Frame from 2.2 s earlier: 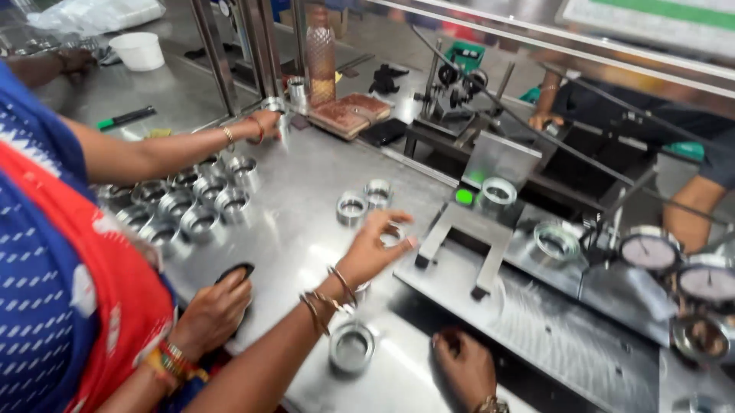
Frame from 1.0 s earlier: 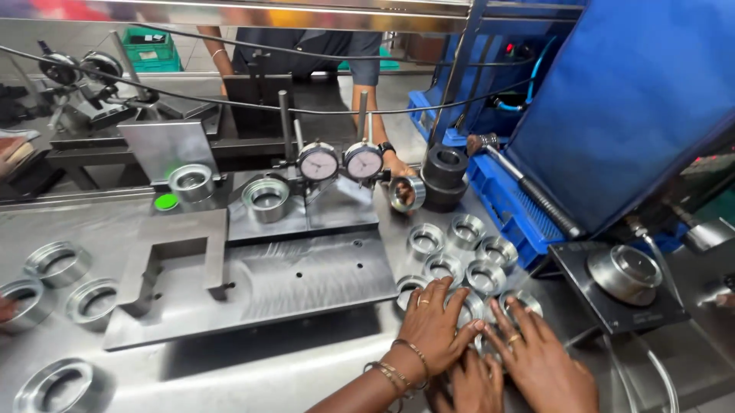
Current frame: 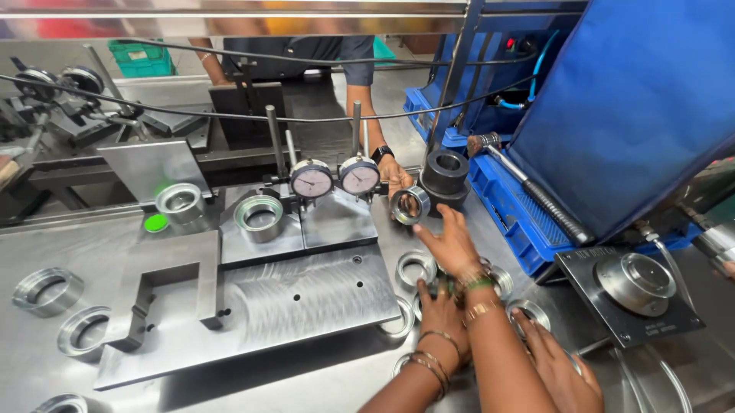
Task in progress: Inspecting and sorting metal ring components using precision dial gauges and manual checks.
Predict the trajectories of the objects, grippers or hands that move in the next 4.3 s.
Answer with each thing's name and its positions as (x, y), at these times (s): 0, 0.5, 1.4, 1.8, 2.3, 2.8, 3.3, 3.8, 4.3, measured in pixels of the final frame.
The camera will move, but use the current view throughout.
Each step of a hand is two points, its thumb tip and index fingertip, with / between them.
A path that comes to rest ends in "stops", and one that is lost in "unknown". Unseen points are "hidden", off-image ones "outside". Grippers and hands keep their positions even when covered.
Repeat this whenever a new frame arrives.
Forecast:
shiny metal ring: (410, 205) (477, 204) (713, 300) outside (732, 306) (593, 286) (538, 345) (519, 323) (460, 370)
left hand: (478, 329)/(469, 293) (476, 340)/(476, 304) (475, 339)/(481, 304) (474, 339)/(480, 303) (475, 338)/(480, 303) (472, 341)/(477, 305) (445, 379)/(457, 339) (413, 410)/(434, 371) (428, 398)/(415, 326)
right hand: (419, 229)/(442, 207) (487, 214)/(484, 212) (702, 317)/(669, 303) (730, 315)/(659, 282) (723, 324)/(709, 305) (709, 332)/(664, 284) (597, 303)/(569, 263) (718, 269)/(627, 230) (479, 409)/(507, 347)

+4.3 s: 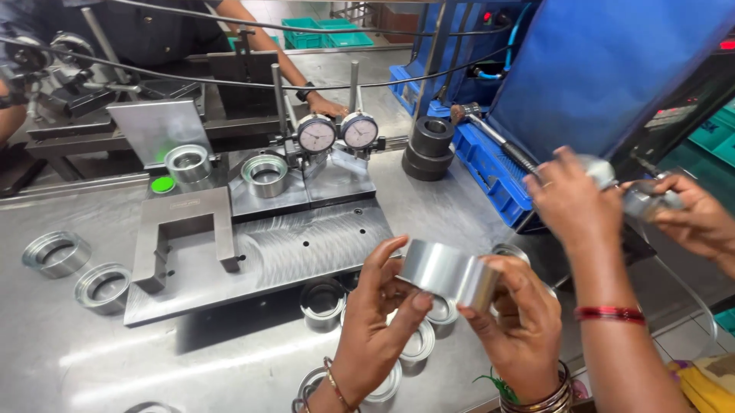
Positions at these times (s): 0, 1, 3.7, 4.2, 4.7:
shiny metal ring: (448, 275) (378, 319) (323, 274) (346, 256) (215, 253)
left hand: (423, 293)/(408, 244) (374, 299)/(379, 271) (328, 266)/(313, 256) (327, 278)/(325, 255) (205, 283)/(199, 252)
right hand: (465, 304)/(486, 254) (403, 345)/(406, 316) unknown

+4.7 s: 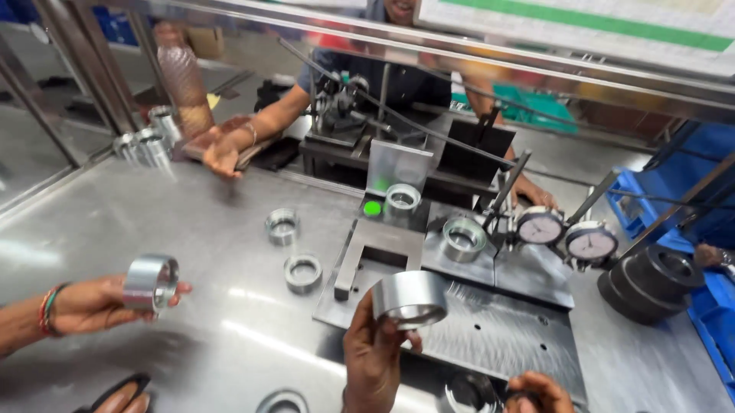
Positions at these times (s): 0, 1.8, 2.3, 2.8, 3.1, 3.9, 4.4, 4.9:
shiny metal ring: (409, 299) outside outside outside outside hidden hidden hidden
shiny metal ring: hidden hidden hidden hidden hidden (504, 393) (434, 389) (434, 389)
shiny metal ring: hidden hidden hidden hidden hidden (608, 412) outside outside
right hand: (530, 398)/(531, 374) outside outside outside outside outside outside outside

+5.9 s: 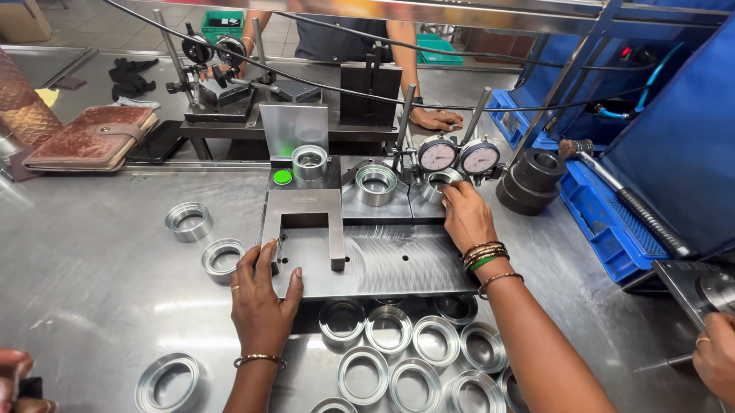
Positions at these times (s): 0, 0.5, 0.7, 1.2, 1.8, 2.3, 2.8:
shiny metal ring: (442, 187) (349, 292) (300, 278) (299, 240) (271, 326) (203, 373) (177, 351)
shiny metal ring: (341, 321) (341, 321) (341, 321) (333, 322) (420, 293) (438, 200) (432, 187)
left hand: (298, 272)/(274, 243) (304, 285)/(278, 243) (308, 308)/(276, 247) (308, 277)/(291, 251) (293, 361)/(275, 345) (219, 410)/(203, 388) (197, 391)/(186, 371)
right hand: (447, 200)/(443, 190) (362, 317)/(360, 296) (321, 315)/(314, 297) (323, 350)/(339, 340) (441, 296)/(429, 308) (436, 223)/(436, 209) (422, 215)/(425, 200)

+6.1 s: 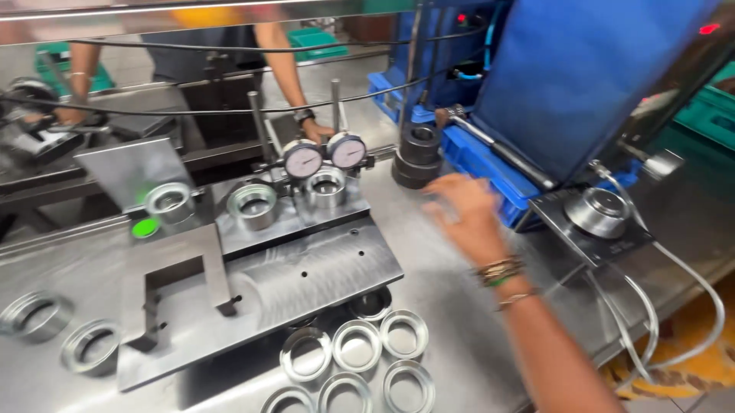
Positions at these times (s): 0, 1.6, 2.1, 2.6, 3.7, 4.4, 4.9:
shiny metal ring: (288, 404) (288, 404) (288, 404) (288, 404) (288, 404) outside outside
right hand: (430, 210)/(431, 194) (368, 187)/(378, 198) (370, 186)/(379, 183) (390, 178)/(393, 173) (429, 216)/(424, 218) (368, 317)/(358, 278) (349, 346)/(337, 309)

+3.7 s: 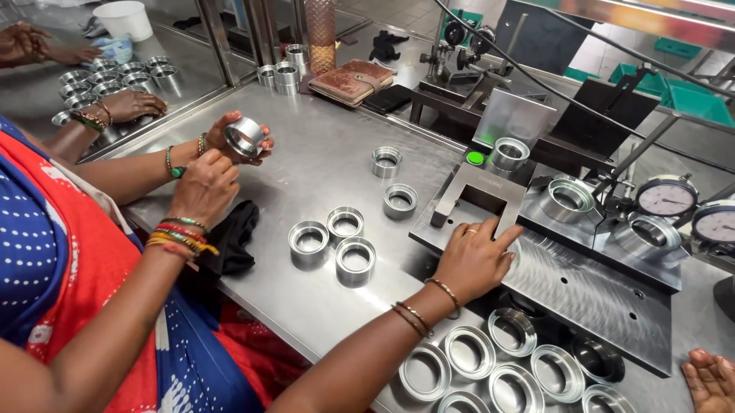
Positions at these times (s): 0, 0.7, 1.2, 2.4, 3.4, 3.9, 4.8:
shiny metal ring: (424, 373) (424, 378) (423, 295) (404, 306) (416, 279) stops
shiny metal ring: (470, 351) (470, 351) (470, 351) (470, 351) (462, 237) (469, 230) (382, 249)
shiny metal ring: (597, 358) hidden hidden hidden hidden (650, 407) (672, 288)
left hand: (512, 258)/(516, 228) (429, 399)/(439, 370) (453, 327)/(425, 290) (404, 341)/(397, 318) (457, 267)/(456, 250) (467, 261)/(463, 247) (386, 275)/(375, 259)
right hand: (725, 368)/(713, 364) (562, 370)/(580, 335) (541, 368)/(550, 334) (538, 361)/(548, 339) (563, 366)/(570, 348) outside (656, 318)/(668, 304)

